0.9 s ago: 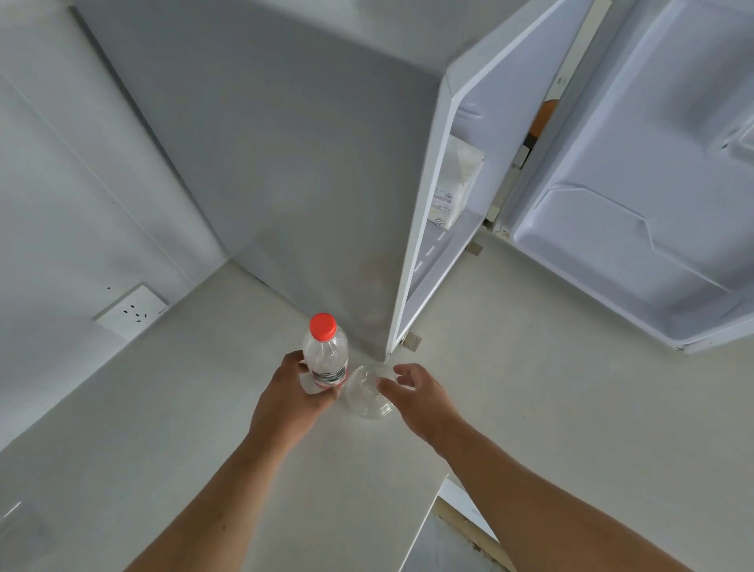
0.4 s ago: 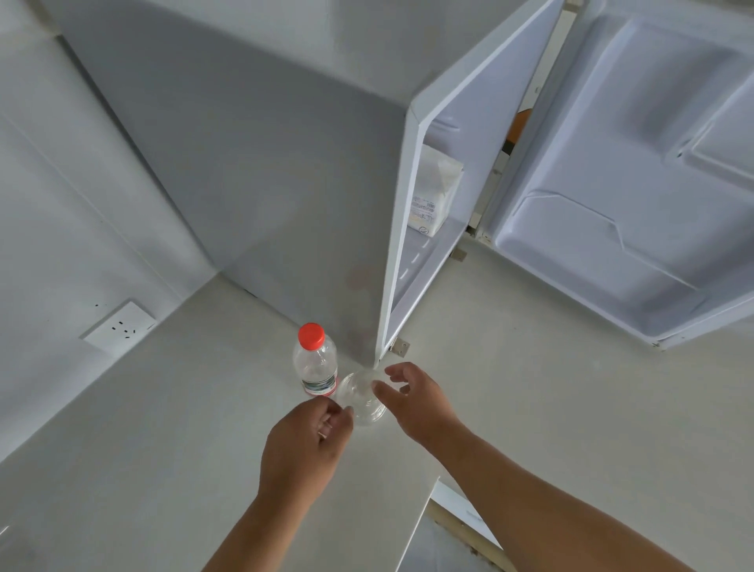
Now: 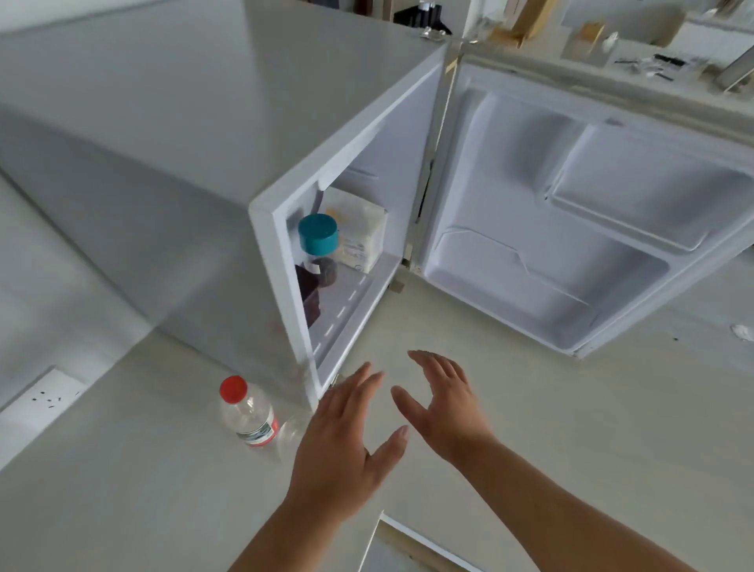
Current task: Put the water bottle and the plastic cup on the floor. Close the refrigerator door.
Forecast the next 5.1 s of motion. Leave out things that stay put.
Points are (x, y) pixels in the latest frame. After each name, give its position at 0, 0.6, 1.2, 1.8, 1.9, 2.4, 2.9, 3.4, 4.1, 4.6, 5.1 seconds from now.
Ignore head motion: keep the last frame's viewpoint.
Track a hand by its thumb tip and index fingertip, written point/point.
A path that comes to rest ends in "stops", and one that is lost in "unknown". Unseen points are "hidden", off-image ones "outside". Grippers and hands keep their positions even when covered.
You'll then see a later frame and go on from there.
mini refrigerator door: (565, 206) (565, 206) (565, 206) (543, 225) (546, 224) (540, 229) (544, 249) (527, 261) (407, 298) (358, 332) (356, 330)
left hand: (403, 425)/(381, 371) (607, 248)/(556, 169) outside (736, 78)/(661, 120) (720, 83)/(657, 124) (718, 88)/(661, 123) (698, 112)/(652, 132) (678, 131)/(632, 150) (519, 138)/(512, 118) (438, 121)/(460, 84) (441, 116)/(463, 80)
right hand: (395, 385)/(411, 348) (600, 279)/(634, 203) outside outside outside outside outside outside/(745, 182) (513, 232)/(502, 238) (356, 227)/(349, 192) (356, 222)/(349, 190)

